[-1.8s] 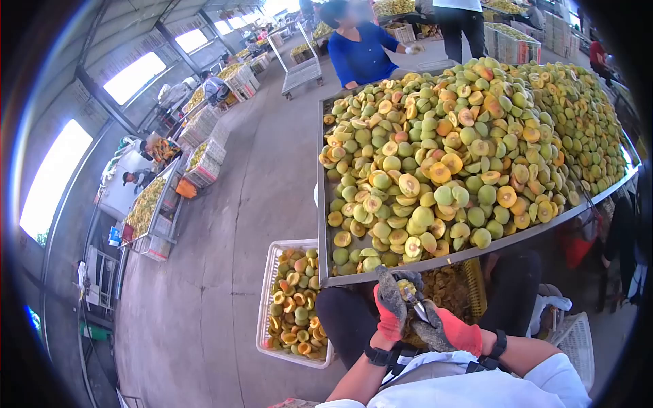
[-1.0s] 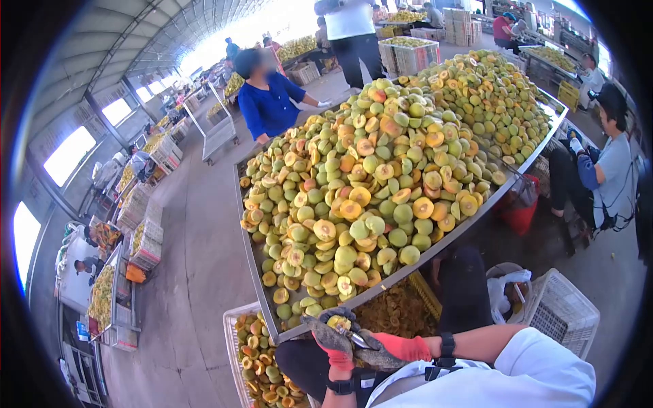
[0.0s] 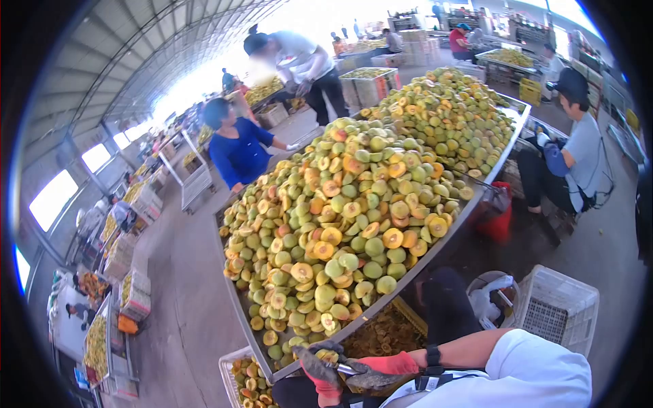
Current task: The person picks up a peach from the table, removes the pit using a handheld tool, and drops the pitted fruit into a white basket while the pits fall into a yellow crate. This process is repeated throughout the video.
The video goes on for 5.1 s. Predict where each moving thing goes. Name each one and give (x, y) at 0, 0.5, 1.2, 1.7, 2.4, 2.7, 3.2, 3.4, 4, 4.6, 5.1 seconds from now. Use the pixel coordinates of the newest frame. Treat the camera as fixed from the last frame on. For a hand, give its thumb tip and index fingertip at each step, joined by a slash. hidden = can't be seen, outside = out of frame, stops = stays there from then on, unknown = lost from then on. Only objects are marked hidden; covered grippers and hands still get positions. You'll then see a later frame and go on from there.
metal loop pitting tool: (346, 368) (346, 369) (368, 345) (359, 355) (367, 363) (371, 347) (374, 343) (367, 345) (366, 343) (334, 357) (345, 366)
yellow-green peach half: (326, 356) (327, 353) (321, 360) (328, 367) (340, 374) (337, 381) hidden hidden hidden hidden hidden
pale green peach half: hidden hidden hidden hidden hidden hidden hidden hidden (266, 324) (312, 354) (323, 361)
left hand: (295, 350)/(328, 347) (311, 352)/(321, 342) (314, 352)/(322, 346) (332, 367)/(330, 359) (336, 371)/(343, 370) (334, 377)/(344, 376) (238, 385)/(238, 385) (262, 315)/(257, 312) (262, 327)/(272, 316) (280, 349)/(313, 338) (292, 352)/(324, 348)
right hand: (350, 382)/(340, 378) (350, 376)/(360, 382) (378, 350)/(375, 353) (370, 359)/(369, 357) (390, 360)/(379, 355) (380, 351)/(380, 346) (382, 349)/(382, 344) (377, 352)/(375, 346) (374, 353)/(372, 344) (347, 368)/(341, 361) (355, 369)/(355, 367)

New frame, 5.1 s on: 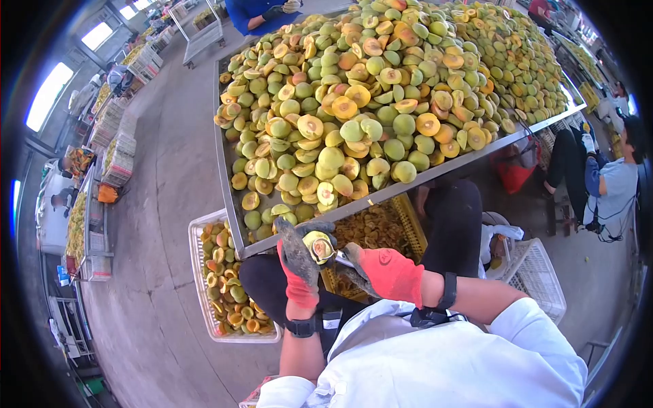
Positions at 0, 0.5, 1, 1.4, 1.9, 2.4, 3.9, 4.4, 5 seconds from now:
metal loop pitting tool: (340, 259) (334, 259) (335, 264) (333, 263) (335, 261) (333, 261) (341, 249) (369, 223) (375, 232)
yellow peach half: (250, 201) (250, 201) (250, 201) (250, 201) (250, 201) (250, 201) (250, 201) (250, 201) (265, 209)
left hand: (280, 225)/(321, 228) (282, 228)/(320, 224) (293, 217)/(327, 234) (288, 216)/(327, 234) (280, 221)/(318, 224) (274, 233)/(313, 222) (276, 226)/(312, 221) (208, 253)/(208, 255) (256, 207)/(249, 198)
right hand: (352, 267)/(351, 263) (340, 278)/(337, 276) (340, 272)/(338, 277) (336, 284)/(334, 278) (339, 273)/(335, 271) (334, 286)/(329, 278) (357, 261)/(356, 250) (378, 230)/(374, 239) (381, 232)/(375, 244)

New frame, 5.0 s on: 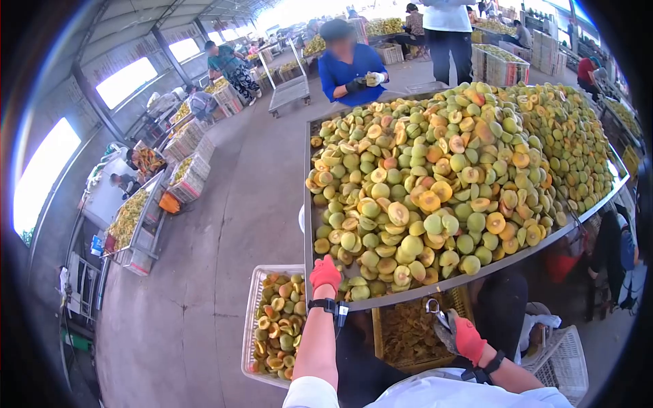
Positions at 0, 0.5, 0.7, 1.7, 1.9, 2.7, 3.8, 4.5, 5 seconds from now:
metal loop pitting tool: (440, 314) (408, 313) (406, 315) (409, 332) (408, 332) (400, 336) (424, 315) (444, 310) (444, 312)
yellow peach half: (357, 284) (374, 297) (387, 309) (396, 310) (398, 310) (394, 317) (395, 314) (310, 319) hidden
left hand: (333, 272)/(328, 263) (356, 281)/(383, 281) (361, 292)/(394, 292) (382, 305)/(399, 300) (382, 298)/(403, 303) (369, 297)/(408, 302) (401, 315)/(405, 308) (318, 321)/(318, 312) (352, 240)/(340, 233)
right hand: (445, 315)/(437, 324) (412, 331)/(413, 322) (413, 331)/(415, 321) (409, 339)/(405, 346) (412, 336)/(407, 345) (403, 354)/(392, 349) (427, 328)/(427, 325) (454, 312)/(444, 318) (455, 312)/(445, 318)

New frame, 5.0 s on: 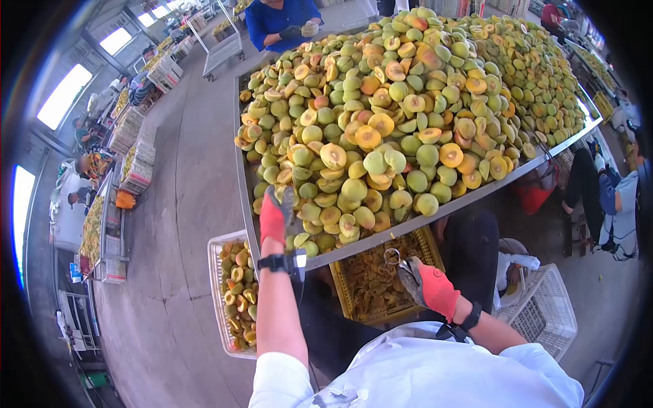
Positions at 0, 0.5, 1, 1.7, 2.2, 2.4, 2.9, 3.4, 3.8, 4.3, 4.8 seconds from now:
metal loop pitting tool: (402, 263) (386, 258) (354, 280) (359, 292) (360, 298) (361, 299) (352, 302) (348, 302) (352, 302) (374, 259) (377, 275)
yellow peach half: hidden (288, 236) (333, 274) (339, 284) (338, 284) (342, 283) (337, 286) (334, 284) (330, 278) (357, 267) (357, 283)
left hand: (286, 195)/(275, 189) (267, 232)/(287, 226) (291, 260)/(334, 255) (300, 271)/(335, 268) (313, 284)/(335, 262) (308, 270)/(344, 265) (305, 263)/(346, 271) (300, 268)/(337, 269) (293, 265)/(329, 260) (348, 273)/(351, 255) (359, 282)/(356, 268)
right hand: (415, 262)/(404, 270) (392, 279)/(390, 268) (366, 300)/(362, 287) (366, 293)/(363, 305) (362, 306)/(357, 311) (358, 316)/(358, 309) (356, 327)/(347, 318) (355, 325)/(346, 323) (362, 322)/(351, 314) (378, 271)/(371, 277) (386, 290)/(385, 288)

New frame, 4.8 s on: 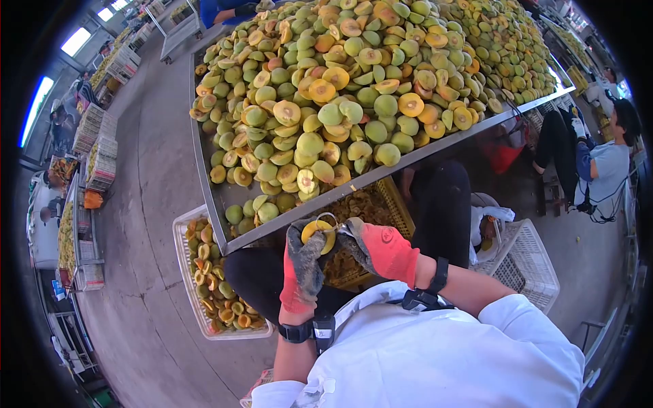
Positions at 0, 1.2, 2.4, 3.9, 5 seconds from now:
metal loop pitting tool: (340, 228) (382, 224) (311, 225) (317, 262) (312, 255)
orange peach half: hidden hidden (279, 226) (292, 246) (293, 240)
left hand: (319, 235)/(316, 221) (264, 182)/(255, 167) (255, 227)/(275, 213) (265, 234)/(290, 231) (264, 223)/(287, 225)
right hand: (351, 243)/(350, 242) (384, 225)/(379, 233) (324, 249)/(318, 240) (318, 279)/(314, 275) (319, 261)/(318, 278)

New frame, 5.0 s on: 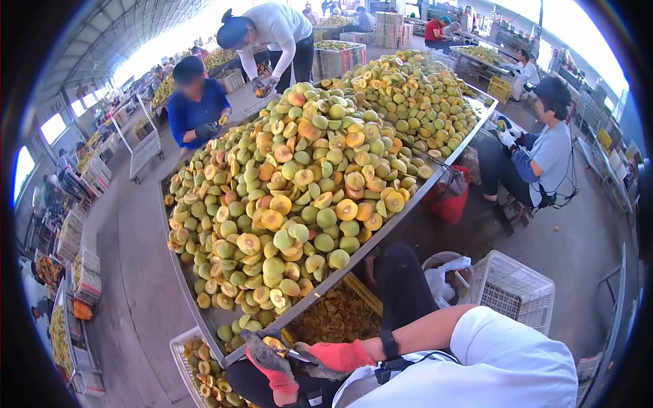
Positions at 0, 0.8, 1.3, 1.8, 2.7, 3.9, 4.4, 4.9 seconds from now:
metal loop pitting tool: (294, 354) (291, 354) (295, 353) (292, 359) (292, 362) (299, 339) (326, 321) (332, 326)
orange peach half: (274, 346) (273, 343) (274, 345) (271, 348) (274, 352) (284, 352) (241, 378) hidden
left hand: (249, 337)/(268, 336) (243, 335)/(270, 334) (245, 340)/(262, 332) (237, 347)/(268, 335) (245, 334)/(283, 341) (256, 346)/(279, 343) (211, 375)/(237, 367) (182, 376)/(182, 372)
right hand: (300, 357)/(304, 370) (296, 361)/(304, 372) (299, 344)/(300, 365) (303, 375)/(301, 366) (300, 376)/(298, 370) (313, 346)/(313, 348) (332, 316)/(329, 328) (335, 317)/(333, 327)

